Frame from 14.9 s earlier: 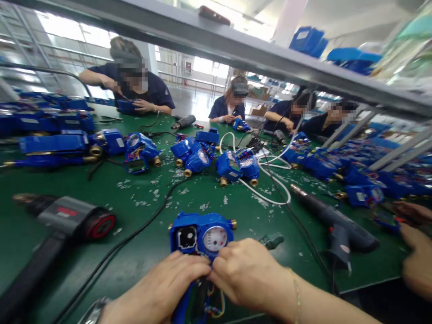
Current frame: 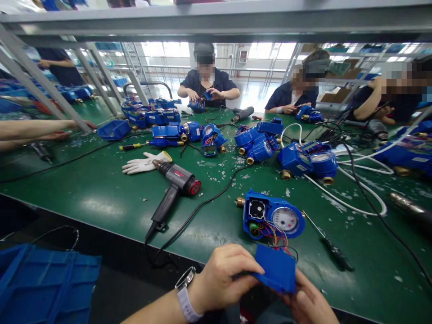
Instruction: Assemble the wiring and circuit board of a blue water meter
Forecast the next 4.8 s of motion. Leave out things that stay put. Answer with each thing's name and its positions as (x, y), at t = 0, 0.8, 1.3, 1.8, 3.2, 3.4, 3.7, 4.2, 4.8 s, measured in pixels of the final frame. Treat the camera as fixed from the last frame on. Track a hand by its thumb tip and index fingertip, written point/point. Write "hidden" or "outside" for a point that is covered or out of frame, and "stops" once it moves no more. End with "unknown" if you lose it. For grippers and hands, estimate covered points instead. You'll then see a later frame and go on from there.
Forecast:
blue water meter body with dial: (273, 217) (273, 217) (273, 217) (273, 217) (274, 219) (273, 216) (268, 212) (264, 208) (269, 200)
LCD circuit board in blue holder: (275, 269) (283, 289) (271, 275) (258, 259) (265, 263) (263, 243) (259, 207) (254, 204) (266, 189)
left hand: (261, 279)/(264, 275) (271, 269)/(268, 261) (268, 263)/(264, 249) (250, 261)/(250, 259) (254, 212)/(249, 189) (254, 188)/(257, 181) (252, 181)/(262, 189) (249, 179)/(260, 189) (243, 176)/(255, 181)
right hand: (300, 283)/(277, 260) (286, 279)/(276, 258) unknown

